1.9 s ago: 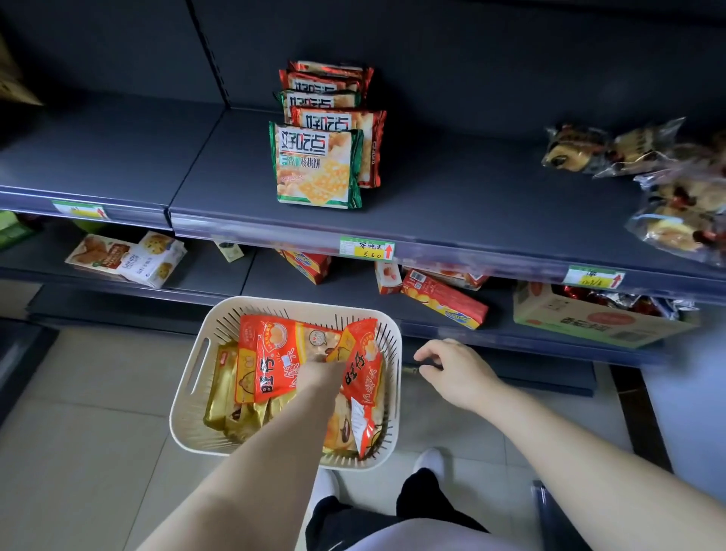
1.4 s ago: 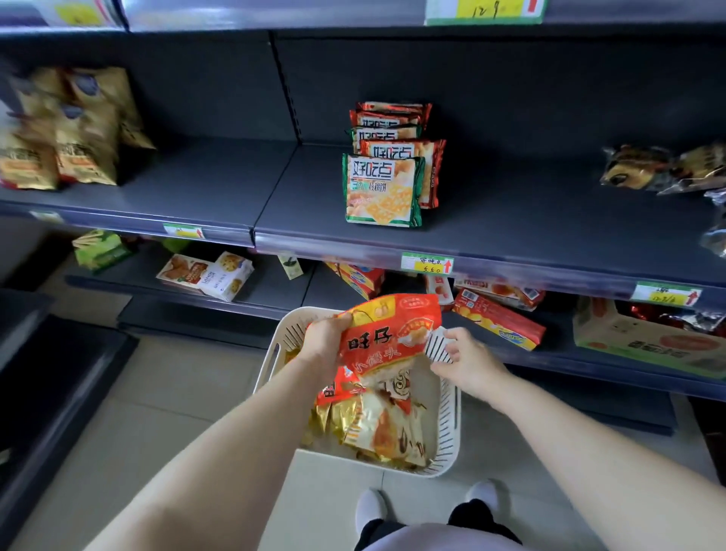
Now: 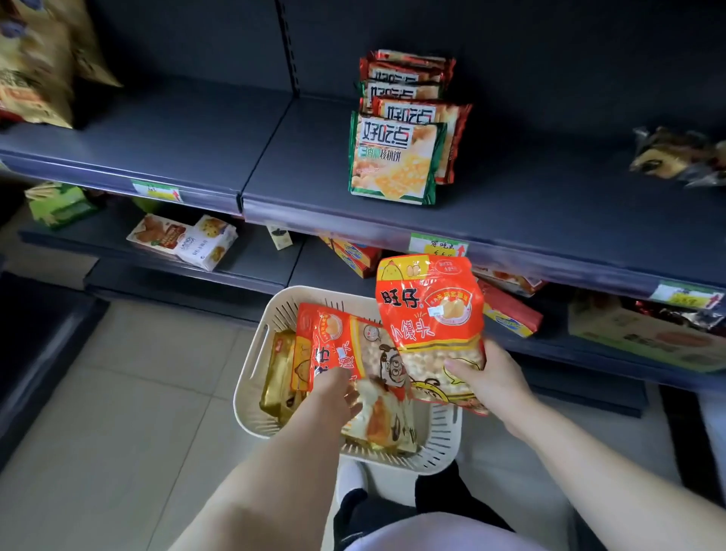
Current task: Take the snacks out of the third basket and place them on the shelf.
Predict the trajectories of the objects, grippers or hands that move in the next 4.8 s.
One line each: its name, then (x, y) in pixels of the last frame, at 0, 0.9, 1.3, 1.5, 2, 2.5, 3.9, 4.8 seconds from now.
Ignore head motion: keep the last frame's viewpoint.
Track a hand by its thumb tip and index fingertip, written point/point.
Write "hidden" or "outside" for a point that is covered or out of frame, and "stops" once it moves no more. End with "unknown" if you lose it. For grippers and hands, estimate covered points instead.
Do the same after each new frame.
red Wangzai snack bag with bee cartoon: (433, 329) (451, 309) (436, 341) (443, 351) (555, 427) outside hidden hidden
red Wangzai snack bag with cow cartoon: (354, 350) (356, 339) (331, 338) (331, 329) (383, 346) (603, 454) hidden outside
left hand: (353, 375)/(356, 373) (364, 349)/(359, 348) (337, 354)/(330, 347) (330, 347)/(325, 332) (371, 350)/(377, 346) (578, 453)/(586, 452) unknown
right hand: (442, 359)/(455, 345) (457, 344)/(462, 327) (438, 367)/(456, 352) (443, 372)/(462, 361) (538, 429)/(553, 419) outside unknown

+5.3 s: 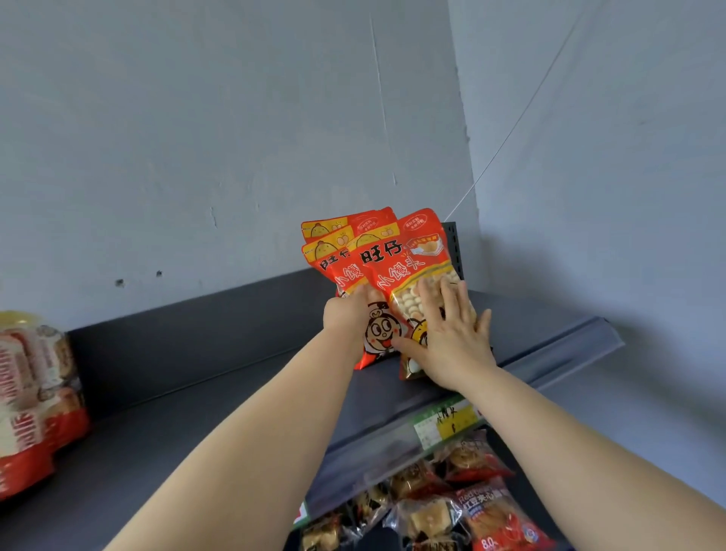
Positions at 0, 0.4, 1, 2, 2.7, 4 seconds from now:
red Wangzai snack bag with bee cartoon: (417, 284) (426, 286) (426, 298) stops
left hand: (366, 284)/(363, 303) (332, 301)/(332, 312) (284, 451)/(303, 429) unknown
right hand: (392, 332)/(426, 274) (394, 345)/(411, 297) (368, 495)/(373, 426) unknown

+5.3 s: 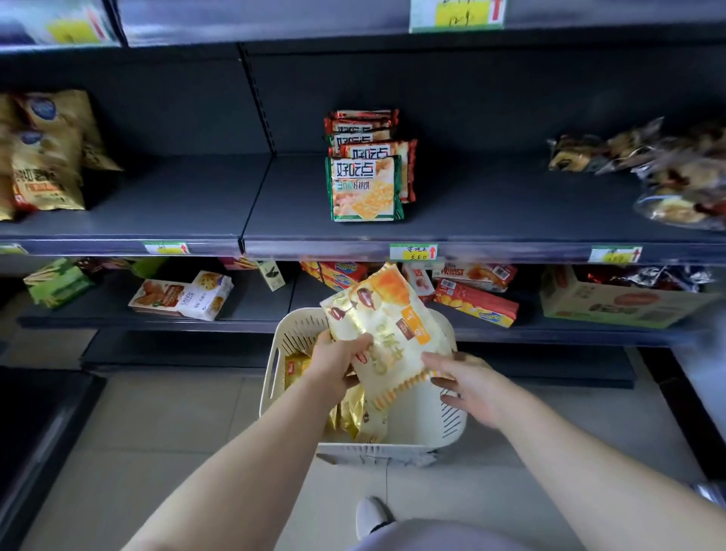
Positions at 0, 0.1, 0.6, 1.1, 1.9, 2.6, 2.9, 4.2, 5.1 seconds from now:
cream and gold croissant pack: (386, 334) (393, 343) (469, 403) (601, 338) outside outside outside outside hidden
left hand: (373, 342)/(358, 332) (381, 345)/(363, 326) (466, 379)/(471, 338) (572, 328)/(518, 310) outside outside outside (439, 275)/(437, 266) (341, 381)/(340, 379)
right hand: (416, 359)/(425, 355) (438, 358)/(459, 347) (495, 412)/(497, 379) (649, 326)/(649, 317) outside outside outside (574, 280)/(547, 242) (413, 360)/(404, 344)

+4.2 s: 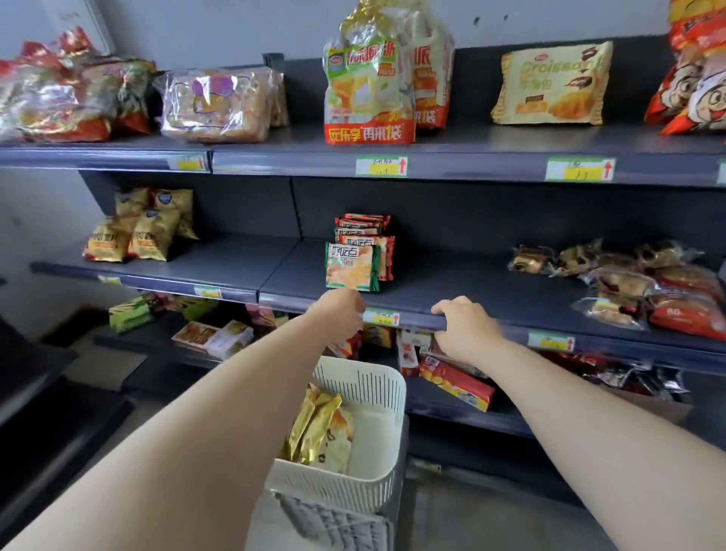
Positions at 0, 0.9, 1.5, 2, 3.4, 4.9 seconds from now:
bunch of cream and gold croissant packs: (328, 435) (328, 435) (327, 431) (335, 424) (319, 368) (491, 275)
left hand: (354, 316)/(360, 313) (302, 414)/(303, 415) (324, 423)/(318, 417) (318, 421)/(324, 425) (276, 335)/(275, 349) (454, 264)/(431, 237)
right hand: (443, 330)/(432, 304) (356, 400)/(355, 388) (385, 391)/(377, 385) (384, 395)/(377, 388) (327, 347)/(330, 357) (560, 296)/(609, 253)

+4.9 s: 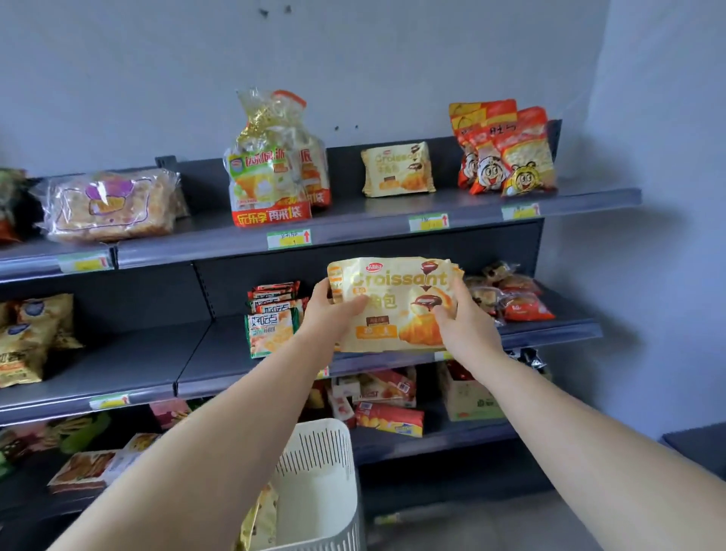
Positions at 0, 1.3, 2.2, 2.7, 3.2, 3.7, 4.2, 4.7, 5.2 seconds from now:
bunch of cream and gold croissant packs: (394, 304) (407, 173) (413, 177) stops
bunch of cream and gold croissant packs: (265, 517) (265, 517) (265, 517) (265, 517) (265, 517) (255, 502) (259, 503) (264, 491) (258, 453)
left hand: (366, 297)/(345, 282) (385, 169)/(378, 169) (310, 315)/(315, 310) (208, 425)/(210, 422) (226, 502)/(225, 507) (251, 486)/(232, 472) (264, 509)/(237, 490) (242, 476)/(241, 477) (244, 448)/(245, 447)
right hand: (437, 301)/(456, 268) (431, 179)/(428, 163) (383, 331)/(369, 309) (290, 414)/(279, 401) (292, 443)/(287, 435) (309, 430)/(297, 428) (323, 433)/(313, 432) (290, 445)/(282, 443) (251, 478)/(263, 434)

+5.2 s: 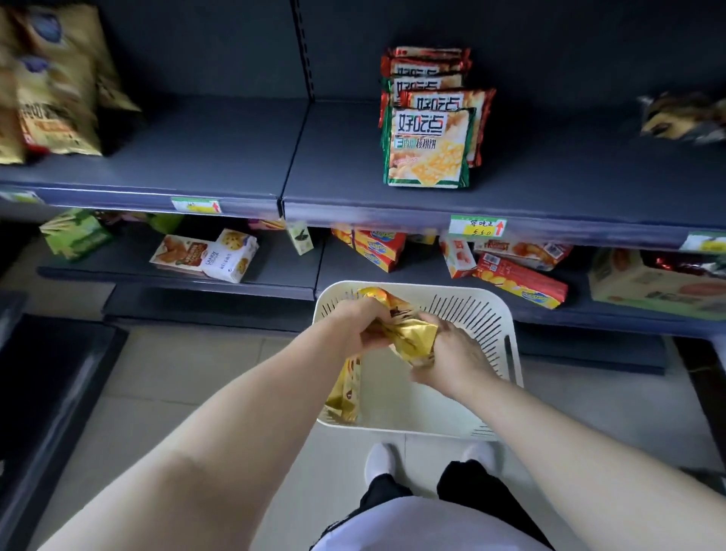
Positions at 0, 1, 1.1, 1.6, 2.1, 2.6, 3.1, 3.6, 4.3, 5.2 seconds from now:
bunch of cream and gold croissant packs: (403, 328) (573, 352) (618, 350) outside outside outside outside outside outside hidden
gold-edged croissant pack: (344, 390) (344, 390) (344, 390) (344, 390) (344, 390) (344, 390) (344, 390) (344, 390) (344, 390) (343, 358)
left hand: (391, 325)/(391, 323) (568, 386)/(541, 361) (621, 387)/(582, 355) outside outside outside outside (629, 250)/(669, 239) (359, 285)/(355, 276) (341, 378)/(327, 364)
right hand: (407, 370)/(415, 311) (681, 388)/(682, 359) outside unknown

